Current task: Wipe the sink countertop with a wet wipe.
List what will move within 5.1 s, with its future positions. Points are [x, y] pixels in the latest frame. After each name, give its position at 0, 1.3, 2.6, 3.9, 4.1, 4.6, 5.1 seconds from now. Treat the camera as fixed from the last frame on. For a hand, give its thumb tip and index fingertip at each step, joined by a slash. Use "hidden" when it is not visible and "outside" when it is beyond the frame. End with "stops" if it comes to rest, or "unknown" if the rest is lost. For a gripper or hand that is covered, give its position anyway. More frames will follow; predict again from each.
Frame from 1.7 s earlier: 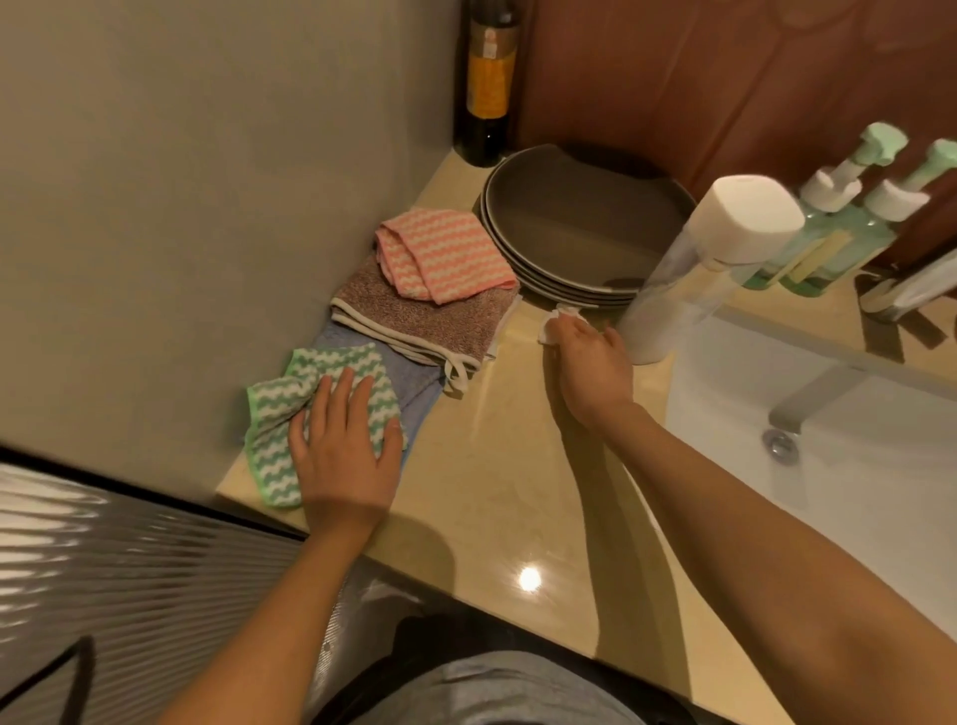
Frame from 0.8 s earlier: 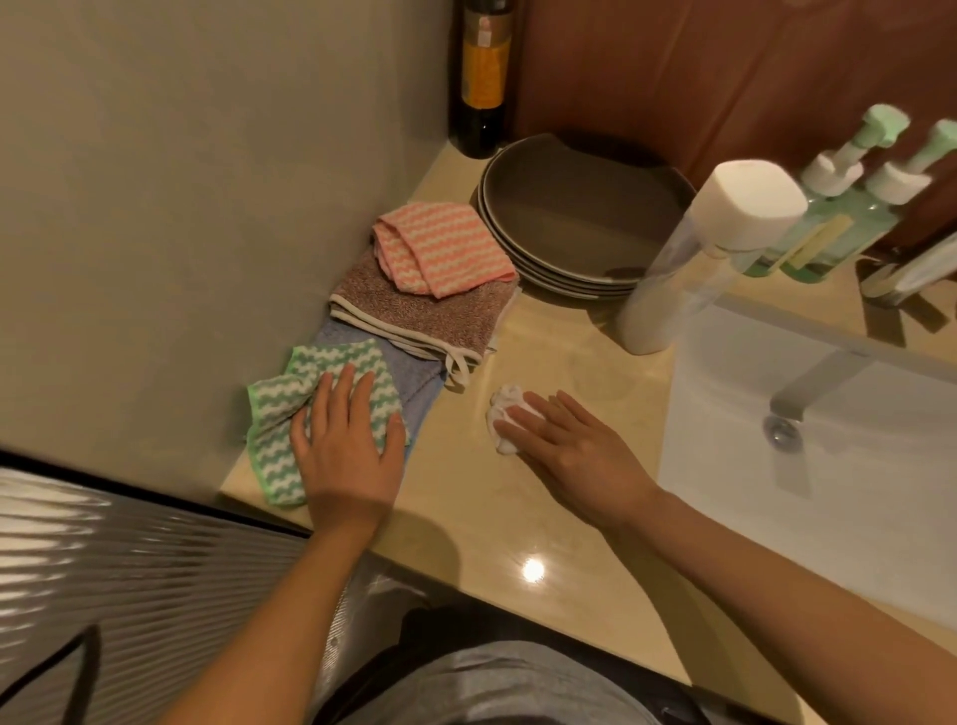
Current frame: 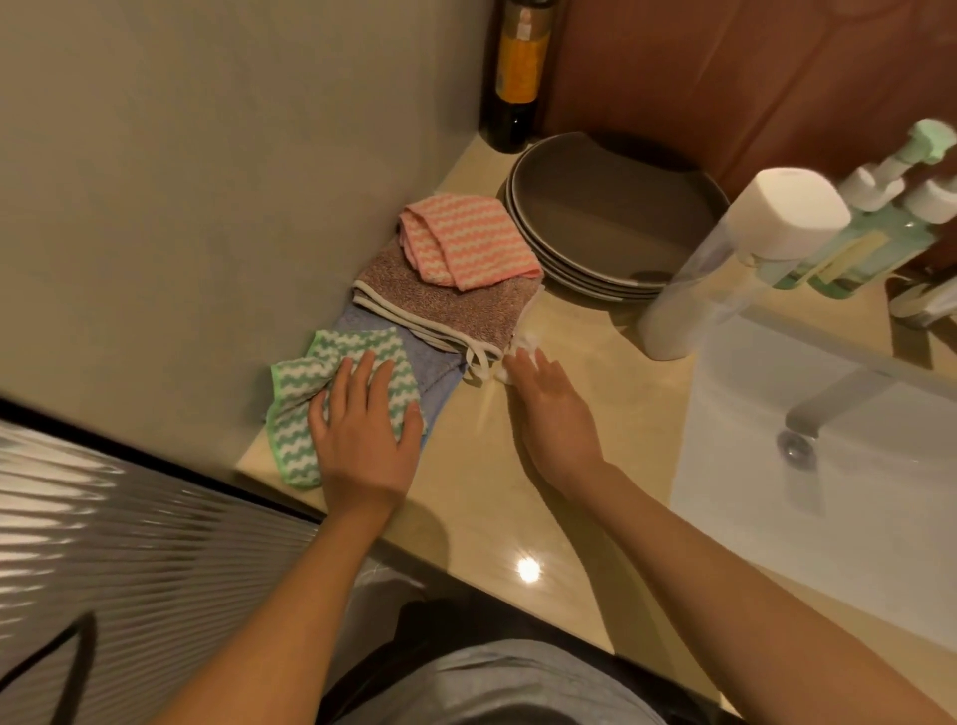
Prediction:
white wet wipe: [522, 351] [540, 495] [562, 414] [518, 513] [586, 536] [745, 600] hidden
left hand: [408, 401]/[383, 367] [406, 402]/[381, 365] [405, 404]/[382, 366] [502, 538]/[512, 482] [577, 599]/[585, 528] [790, 696]/[771, 596] outside
right hand: [529, 397]/[512, 358] [575, 543]/[542, 507] [567, 445]/[555, 412] [524, 582]/[504, 528] [577, 594]/[561, 539] [742, 660]/[722, 596] outside/[915, 689]

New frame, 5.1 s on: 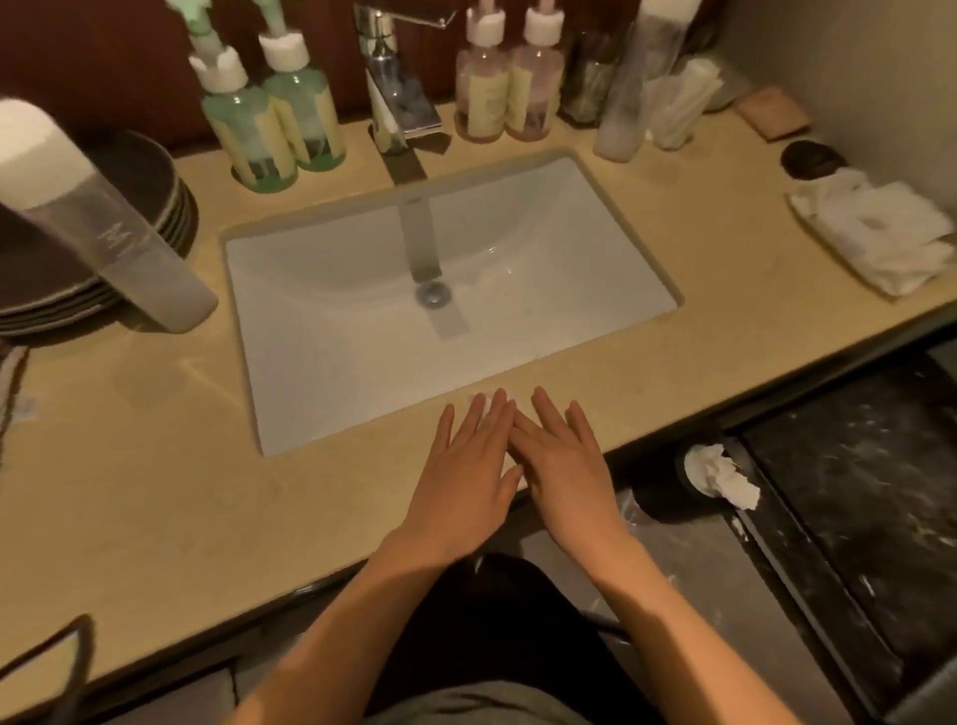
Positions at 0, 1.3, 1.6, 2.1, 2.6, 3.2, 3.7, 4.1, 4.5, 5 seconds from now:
white wet wipe: hidden [759, 325] [777, 325] [734, 337] [677, 263] [640, 183] [682, 247] [732, 312] [890, 407] [935, 434]
left hand: [520, 454]/[512, 387] [756, 330]/[758, 294] [770, 324]/[777, 293] [718, 353]/[739, 341] [674, 272]/[665, 271] [640, 204]/[639, 181] [687, 265]/[695, 244] [730, 360]/[724, 356] [906, 387]/[867, 389] [913, 441]/[920, 445]
right hand: [515, 451]/[492, 415] [774, 325]/[756, 303] [786, 328]/[775, 294] [743, 365]/[724, 339] [703, 293]/[671, 254] [676, 213]/[639, 170] [719, 281]/[681, 235] [748, 347]/[729, 307] [873, 403]/[887, 382] [940, 444]/outside

